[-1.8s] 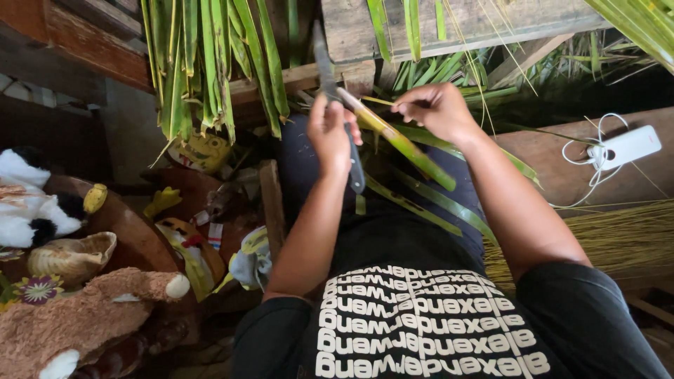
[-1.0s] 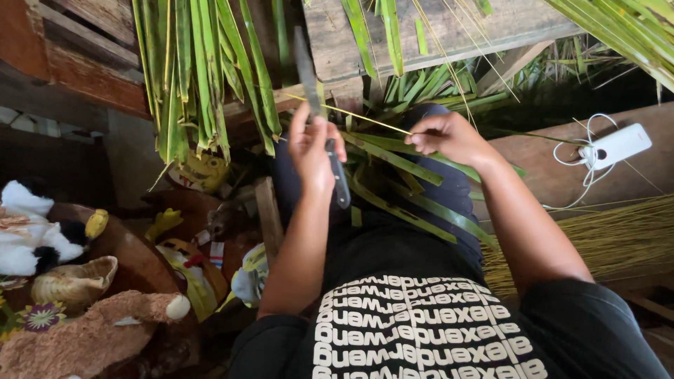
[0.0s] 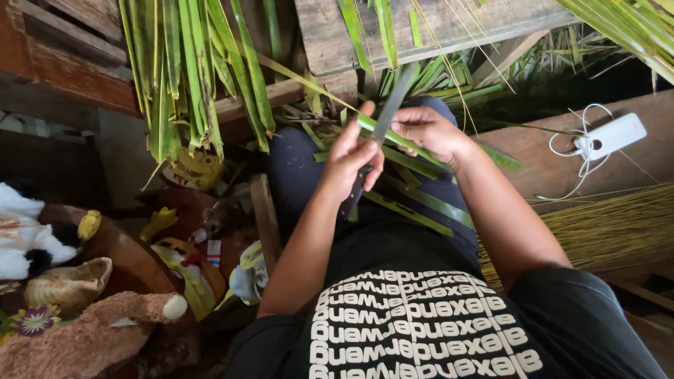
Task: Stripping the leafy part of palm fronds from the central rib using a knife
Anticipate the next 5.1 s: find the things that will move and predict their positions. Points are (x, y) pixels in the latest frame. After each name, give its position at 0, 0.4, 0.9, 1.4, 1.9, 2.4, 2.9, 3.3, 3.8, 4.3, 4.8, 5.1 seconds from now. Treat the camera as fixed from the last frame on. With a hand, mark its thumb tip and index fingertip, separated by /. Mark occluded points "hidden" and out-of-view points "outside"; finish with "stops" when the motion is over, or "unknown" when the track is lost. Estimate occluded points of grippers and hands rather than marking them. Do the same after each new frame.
black-handled knife: (377, 137) (335, 123) (368, 140) (360, 140) (388, 146) (381, 139) (379, 130) (365, 127) (375, 126) (376, 118) (367, 114) (367, 114)
palm leaflet with thin rib: (363, 119) (341, 114) (342, 101) (330, 92) (336, 107) (340, 106) (343, 100) (341, 105) (341, 98) stops
left hand: (376, 145)/(370, 104) (334, 121)/(331, 101) (368, 138)/(368, 115) (364, 133)/(361, 107) (386, 147)/(383, 118) (380, 131)/(379, 112) (379, 130)/(374, 114) (365, 120)/(365, 107) (376, 123)/(376, 102) (375, 117)/(379, 100) (363, 116)/(371, 104) (365, 116)/(372, 107)
right hand: (394, 128)/(384, 127) (393, 157)/(383, 144) (401, 135)/(393, 136) (400, 136)/(395, 143) (405, 123)/(405, 125) (399, 119)/(398, 116) (398, 126)/(393, 117) (397, 127)/(392, 123) (401, 134)/(398, 119) (402, 132)/(396, 129) (395, 144)/(391, 120) (400, 143)/(382, 115)

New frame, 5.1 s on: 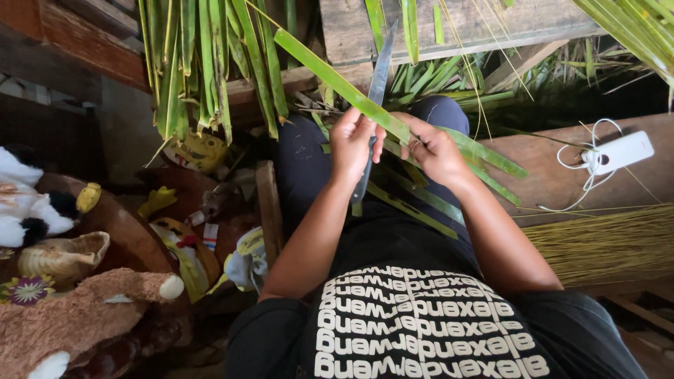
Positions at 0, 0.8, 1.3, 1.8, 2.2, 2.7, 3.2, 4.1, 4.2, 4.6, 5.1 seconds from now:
black-handled knife: (374, 112) (359, 106) (364, 110) (344, 106) (336, 110) (304, 96) (356, 109) (366, 116) (368, 114) (391, 125) (404, 136)
palm leaflet with thin rib: (348, 91) (340, 104) (339, 103) (331, 108) (328, 104) (342, 84) (486, 51) (496, 119) (490, 132) (468, 154) (466, 162)
left hand: (371, 113)/(379, 105) (356, 117)/(362, 105) (359, 121)/(365, 110) (340, 117)/(347, 107) (333, 114)/(337, 102) (302, 96)/(300, 85) (357, 114)/(348, 83) (364, 113)/(364, 109) (366, 114)/(364, 111) (391, 128)/(390, 114) (402, 138)/(395, 98)
right hand: (406, 142)/(389, 113) (388, 114)/(375, 105) (371, 121)/(369, 117) (377, 127)/(373, 123) (373, 124)/(371, 123) (401, 114)/(400, 114) (477, 61)/(483, 57) (448, 114)/(448, 111) (440, 119)/(430, 116) (410, 126)/(407, 116) (419, 126)/(411, 126)

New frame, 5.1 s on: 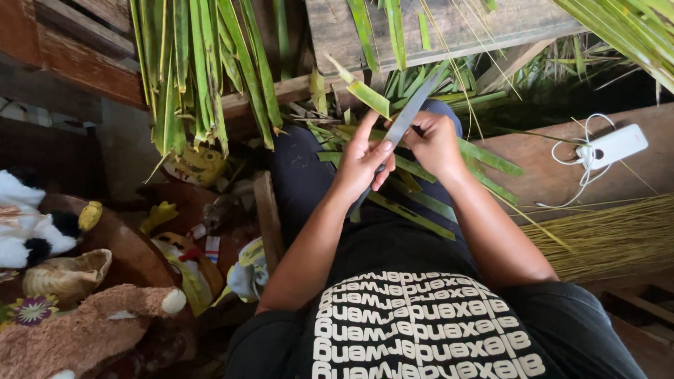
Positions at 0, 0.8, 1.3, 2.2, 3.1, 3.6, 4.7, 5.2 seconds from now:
black-handled knife: (391, 141) (350, 125) (382, 142) (353, 124) (357, 133) (356, 129) (381, 134) (382, 133)
palm leaflet with thin rib: (453, 163) (453, 175) (445, 172) (453, 177) (477, 196) (493, 190) (442, 145) (443, 145)
left hand: (389, 142)/(379, 105) (349, 125)/(340, 100) (380, 146)/(375, 114) (350, 123)/(336, 95) (354, 127)/(359, 115) (354, 127)/(352, 105) (349, 116)/(358, 116) (362, 113)/(358, 120)
right hand: (405, 130)/(397, 131) (390, 141)/(383, 142) (394, 140)/(388, 133) (391, 141)/(384, 135) (396, 142)/(386, 134) (404, 135)/(397, 129) (392, 108)/(395, 124) (395, 109)/(397, 123)

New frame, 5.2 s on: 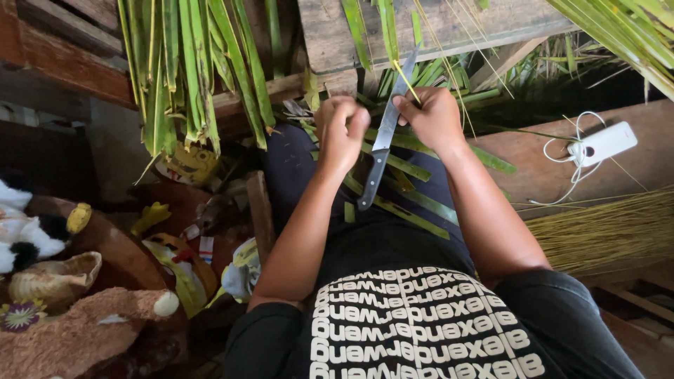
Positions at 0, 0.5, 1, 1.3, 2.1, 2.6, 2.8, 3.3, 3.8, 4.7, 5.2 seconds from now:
black-handled knife: (386, 128) (385, 131) (387, 129) (348, 118) (381, 138) (379, 143) (363, 140) (366, 144) (360, 135) (317, 119) (384, 140)
palm leaflet with thin rib: (448, 142) (445, 143) (460, 162) (457, 160) (438, 158) (437, 158) (437, 158) (438, 158) (440, 158) (470, 162) (449, 150)
left hand: (366, 108)/(362, 115) (388, 149)/(394, 142) (384, 144)/(379, 104) (349, 132)/(343, 102) (381, 146)/(372, 107) (380, 149)/(372, 111) (365, 137)/(355, 101) (370, 142)/(360, 105) (363, 134)/(349, 100) (317, 122)/(299, 96) (386, 145)/(376, 104)
right hand: (399, 104)/(402, 119) (395, 107)/(398, 118) (390, 136)/(389, 137) (395, 131)/(389, 139) (391, 132)/(384, 134) (390, 129)/(385, 129) (386, 129)/(382, 127) (384, 130)/(379, 128) (385, 130)/(378, 126) (409, 130)/(403, 126) (397, 125)/(388, 120)

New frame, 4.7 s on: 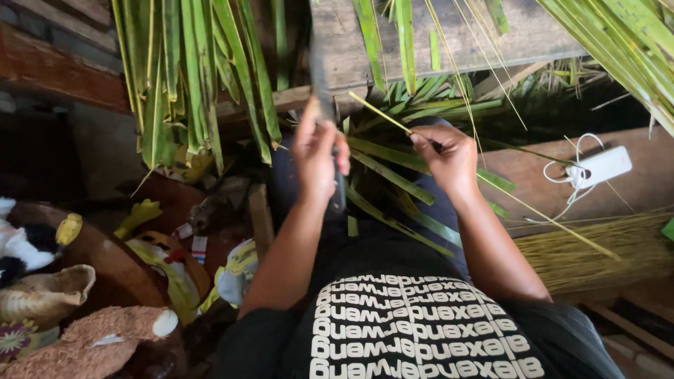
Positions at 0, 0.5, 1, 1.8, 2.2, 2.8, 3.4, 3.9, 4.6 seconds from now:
black-handled knife: (326, 121) (392, 147) (370, 144) (354, 123) (333, 116) (337, 127) (391, 152) (372, 139) (371, 141)
palm leaflet with thin rib: (474, 174) (454, 161) (459, 169) (467, 188) (485, 193) (441, 161) (429, 151) stops
left hand: (326, 124)/(310, 97) (394, 152)/(387, 111) (372, 138)/(364, 106) (354, 127)/(345, 104) (333, 122)/(323, 101) (338, 124)/(326, 95) (391, 152)/(388, 118) (373, 140)/(370, 110) (372, 143)/(360, 110)
right hand: (416, 139)/(411, 135) (405, 133)/(397, 128) (397, 137)/(394, 134) (395, 142)/(390, 140) (409, 144)/(403, 140) (410, 150)/(405, 145) (404, 140)/(399, 140) stops

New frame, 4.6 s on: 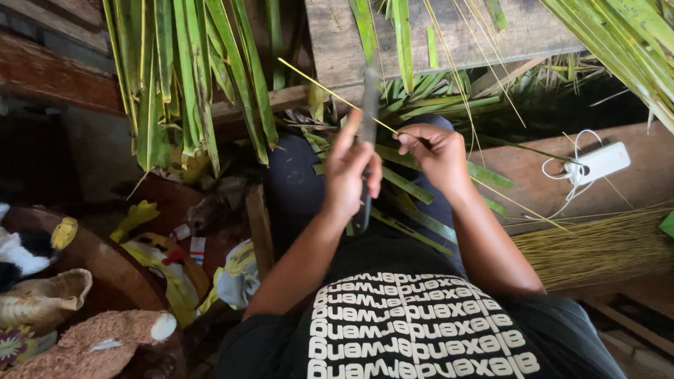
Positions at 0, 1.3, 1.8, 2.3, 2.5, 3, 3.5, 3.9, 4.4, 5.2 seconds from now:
black-handled knife: (366, 142) (354, 135) (349, 136) (333, 126) (375, 150) (388, 155) (376, 149) (388, 157) (384, 154) (342, 170)
palm leaflet with thin rib: (427, 149) (425, 155) (430, 152) (398, 140) (390, 131) (385, 128) (392, 133) (391, 128) (394, 131) (415, 110)
left hand: (367, 144)/(356, 111) (353, 136)/(347, 110) (348, 134)/(338, 105) (333, 133)/(314, 102) (376, 151)/(362, 115) (389, 155)/(379, 120) (377, 147)/(372, 121) (391, 156)/(380, 123) (385, 151)/(379, 122) (334, 177)/(353, 142)
right hand: (403, 138)/(398, 137) (398, 146)/(394, 143) (406, 141)/(401, 140) (411, 149)/(405, 145) (403, 142)/(400, 138) (401, 140)/(398, 136) (403, 140)/(397, 136) (407, 136)/(400, 132) (406, 139)/(400, 136) (440, 95)/(424, 103)

